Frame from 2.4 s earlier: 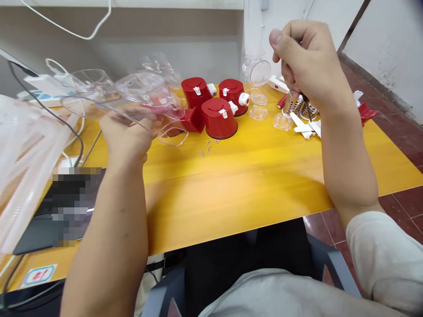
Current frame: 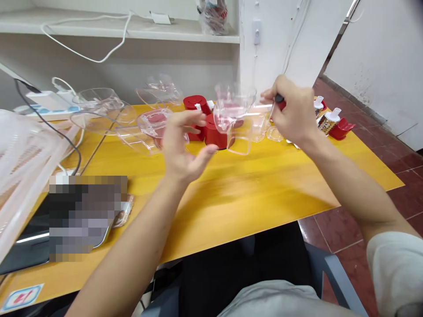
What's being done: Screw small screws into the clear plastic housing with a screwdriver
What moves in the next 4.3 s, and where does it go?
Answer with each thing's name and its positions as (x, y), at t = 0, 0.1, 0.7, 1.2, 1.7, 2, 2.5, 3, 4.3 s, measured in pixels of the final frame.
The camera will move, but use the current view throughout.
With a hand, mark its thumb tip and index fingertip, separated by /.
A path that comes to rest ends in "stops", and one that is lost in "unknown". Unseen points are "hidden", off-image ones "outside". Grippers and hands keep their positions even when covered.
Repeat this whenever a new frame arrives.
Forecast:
red-handled screwdriver: (278, 100) (275, 115) (277, 139) (283, 151) (278, 144) (284, 139) (280, 132) (277, 125) (279, 141)
clear plastic housing: (241, 118) (238, 129) (243, 150) (241, 151) (239, 154) (238, 161) (232, 163) stops
small clear plastic plate: (254, 126) (254, 126) (254, 126) (254, 126) (254, 126) (254, 126) (255, 139) (263, 130) (244, 148)
left hand: (218, 142)/(194, 113) (234, 156)/(213, 115) (234, 158)/(228, 136) (229, 150)/(224, 136) (194, 159)/(226, 136) (207, 158)/(229, 144) (201, 151)/(227, 147) (199, 152)/(225, 147) (208, 151)/(227, 138)
right hand: (259, 96)/(263, 99) (254, 113)/(259, 115) (257, 143)/(257, 135) (264, 165)/(257, 147) (258, 148)/(255, 127) (261, 138)/(260, 128) (248, 145)/(253, 139) (255, 123)/(260, 124) (256, 149)/(251, 138)

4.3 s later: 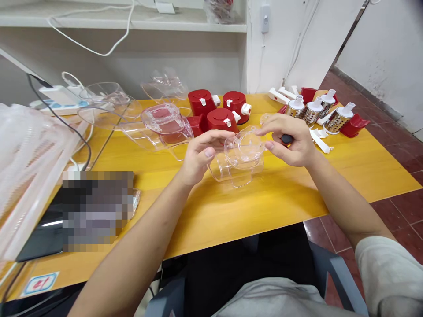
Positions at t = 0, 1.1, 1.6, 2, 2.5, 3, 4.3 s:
red-handled screwdriver: (287, 139) (275, 144) (270, 146) (268, 146) (279, 136) (282, 127) (235, 74)
small clear plastic plate: (250, 146) (241, 149) stops
left hand: (212, 150)/(232, 135) (211, 153)/(230, 135) (213, 151)/(230, 135) (212, 149)/(229, 135) (204, 129)/(214, 130) (203, 156)/(203, 155) (217, 136)/(207, 137)
right hand: (262, 148)/(257, 136) (243, 164)/(248, 142) (244, 166)/(247, 145) (242, 159)/(247, 145) (261, 140)/(253, 125) (276, 113)/(276, 101) (220, 54)/(229, 34)

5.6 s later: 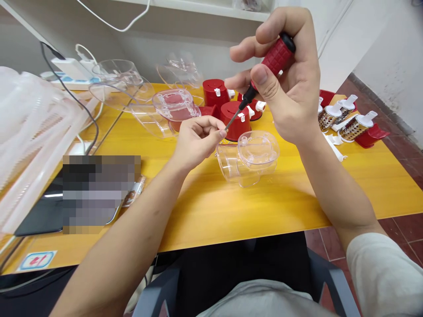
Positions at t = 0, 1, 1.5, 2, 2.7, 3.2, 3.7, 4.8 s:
red-handled screwdriver: (264, 76) (265, 68) (285, 55) (276, 53) (272, 58) (268, 61) (261, 59) (258, 61)
small silver screw: (225, 130) (223, 129) (247, 133) (251, 139) stops
left hand: (228, 136)/(222, 134) (230, 131)/(222, 130) (227, 157)/(244, 138) (253, 166)/(257, 157) (254, 162)/(260, 152) stops
right hand: (256, 66)/(264, 34) (255, 70)/outside outside (267, 51)/outside (264, 70)/outside (255, 71)/outside (258, 65)/outside unknown

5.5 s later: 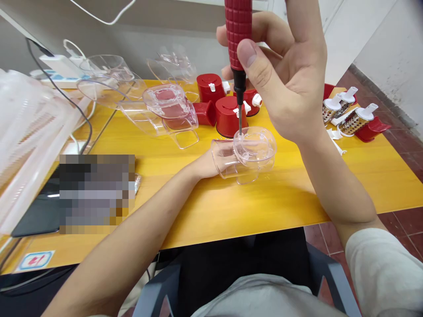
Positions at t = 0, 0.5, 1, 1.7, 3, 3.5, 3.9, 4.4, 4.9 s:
right hand: (242, 21)/outside (193, 6)/outside (238, 43)/outside (252, 45)/outside (230, 36)/outside (211, 49)/outside (241, 70)/outside (246, 41)/outside (208, 50)/outside

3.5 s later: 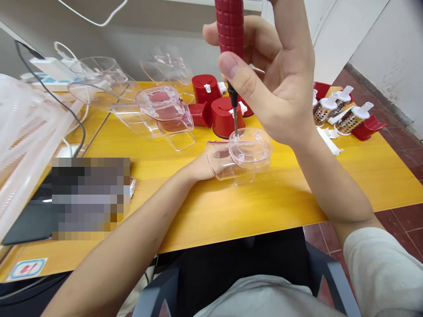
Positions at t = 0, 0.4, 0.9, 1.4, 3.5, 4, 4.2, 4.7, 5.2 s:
right hand: (198, 51)/outside (228, 72)/outside (234, 42)/outside (196, 52)/outside (172, 71)/outside (233, 59)/outside (229, 57)/outside (229, 61)/outside (229, 51)/outside

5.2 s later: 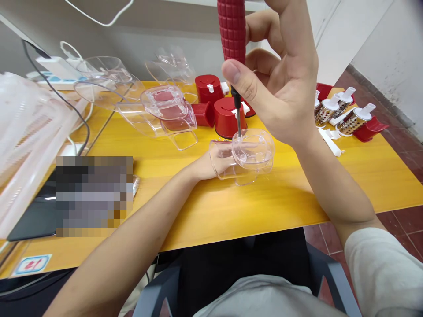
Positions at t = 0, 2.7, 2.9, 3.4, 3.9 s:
right hand: (239, 52)/outside (166, 68)/outside (217, 40)/outside unknown

